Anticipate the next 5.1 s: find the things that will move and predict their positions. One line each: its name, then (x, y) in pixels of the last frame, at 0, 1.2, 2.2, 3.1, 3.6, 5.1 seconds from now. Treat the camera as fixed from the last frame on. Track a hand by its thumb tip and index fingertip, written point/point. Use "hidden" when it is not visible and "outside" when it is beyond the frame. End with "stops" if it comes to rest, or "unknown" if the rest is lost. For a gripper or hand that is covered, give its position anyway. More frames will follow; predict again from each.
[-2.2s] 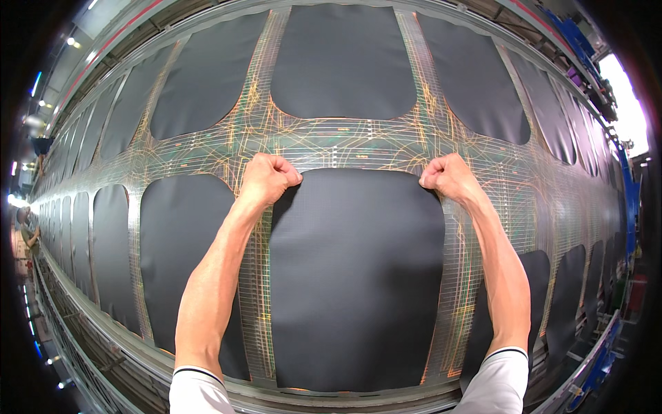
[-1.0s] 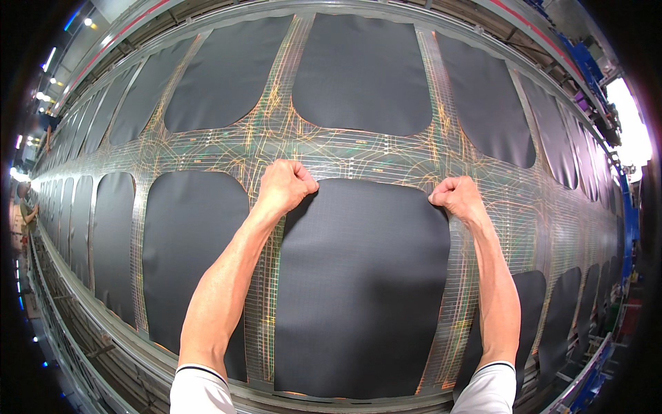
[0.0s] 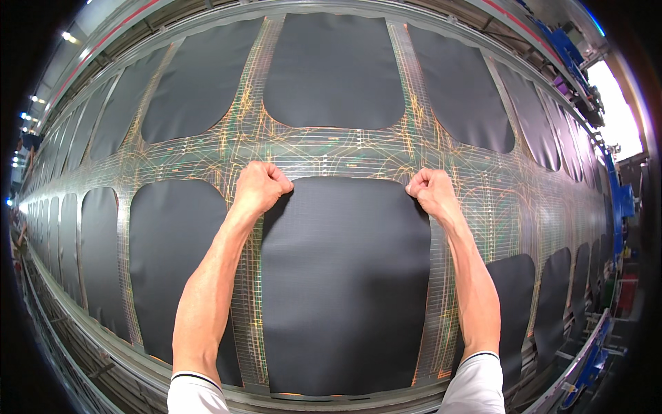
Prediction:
left hand: (288, 188)/(282, 189) (254, 177)/(251, 166) (260, 372)/(262, 366) (272, 373)/(268, 380) (272, 373)/(268, 380) (353, 271)/(343, 223)
right hand: (410, 189)/(413, 191) (424, 182)/(423, 173) (424, 373)/(420, 365) (403, 369)/(403, 373) (403, 370)/(403, 372) (348, 260)/(339, 230)

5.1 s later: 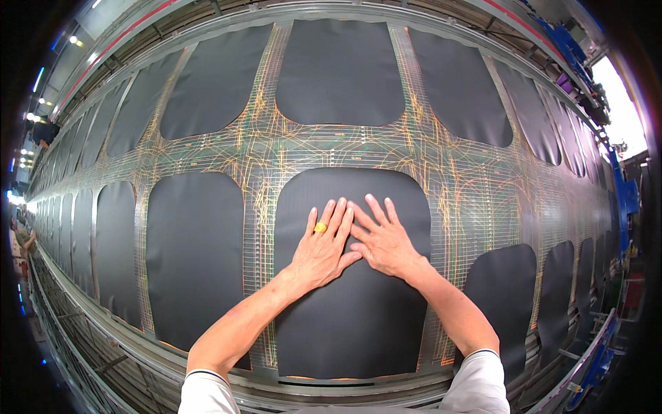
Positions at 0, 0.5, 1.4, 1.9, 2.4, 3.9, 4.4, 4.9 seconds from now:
right hand: (354, 245)/(346, 217) (358, 210)/(350, 186) (360, 204)/(359, 176) (363, 204)/(367, 176) (354, 192)/(371, 167) (377, 357)/(411, 338) (296, 352)/(307, 324) (367, 369)/(387, 348)

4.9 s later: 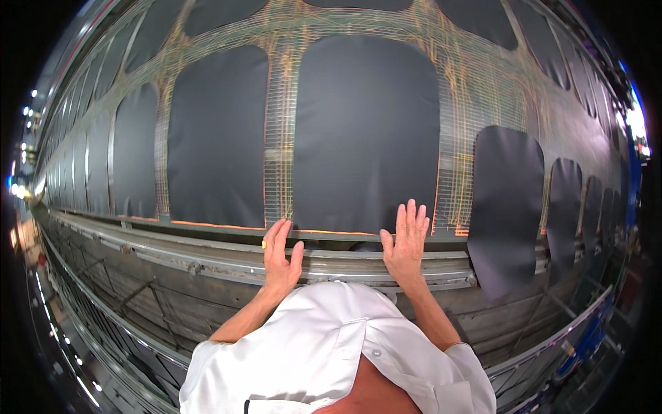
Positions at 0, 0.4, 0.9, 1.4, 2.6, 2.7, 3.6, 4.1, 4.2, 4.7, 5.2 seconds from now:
left hand: (298, 243)/(288, 222) (290, 225)/(288, 219) (304, 214)/(301, 224) (291, 193)/(293, 206) (321, 193)/(315, 170) (342, 190)/(339, 157) (413, 204)/(420, 167) (424, 212)/(434, 180) (425, 215)/(436, 184) (352, 166)/(341, 131) (343, 119)/(326, 88)
right hand: (383, 231)/(403, 206) (314, 234)/(318, 200) (421, 244)/(416, 243) (444, 212)/(413, 212) (422, 219)/(417, 230) (423, 218)/(417, 228) (422, 221)/(417, 234) (422, 222)/(419, 238) (423, 224)/(423, 241) (371, 177)/(387, 145) (396, 173)/(425, 150)

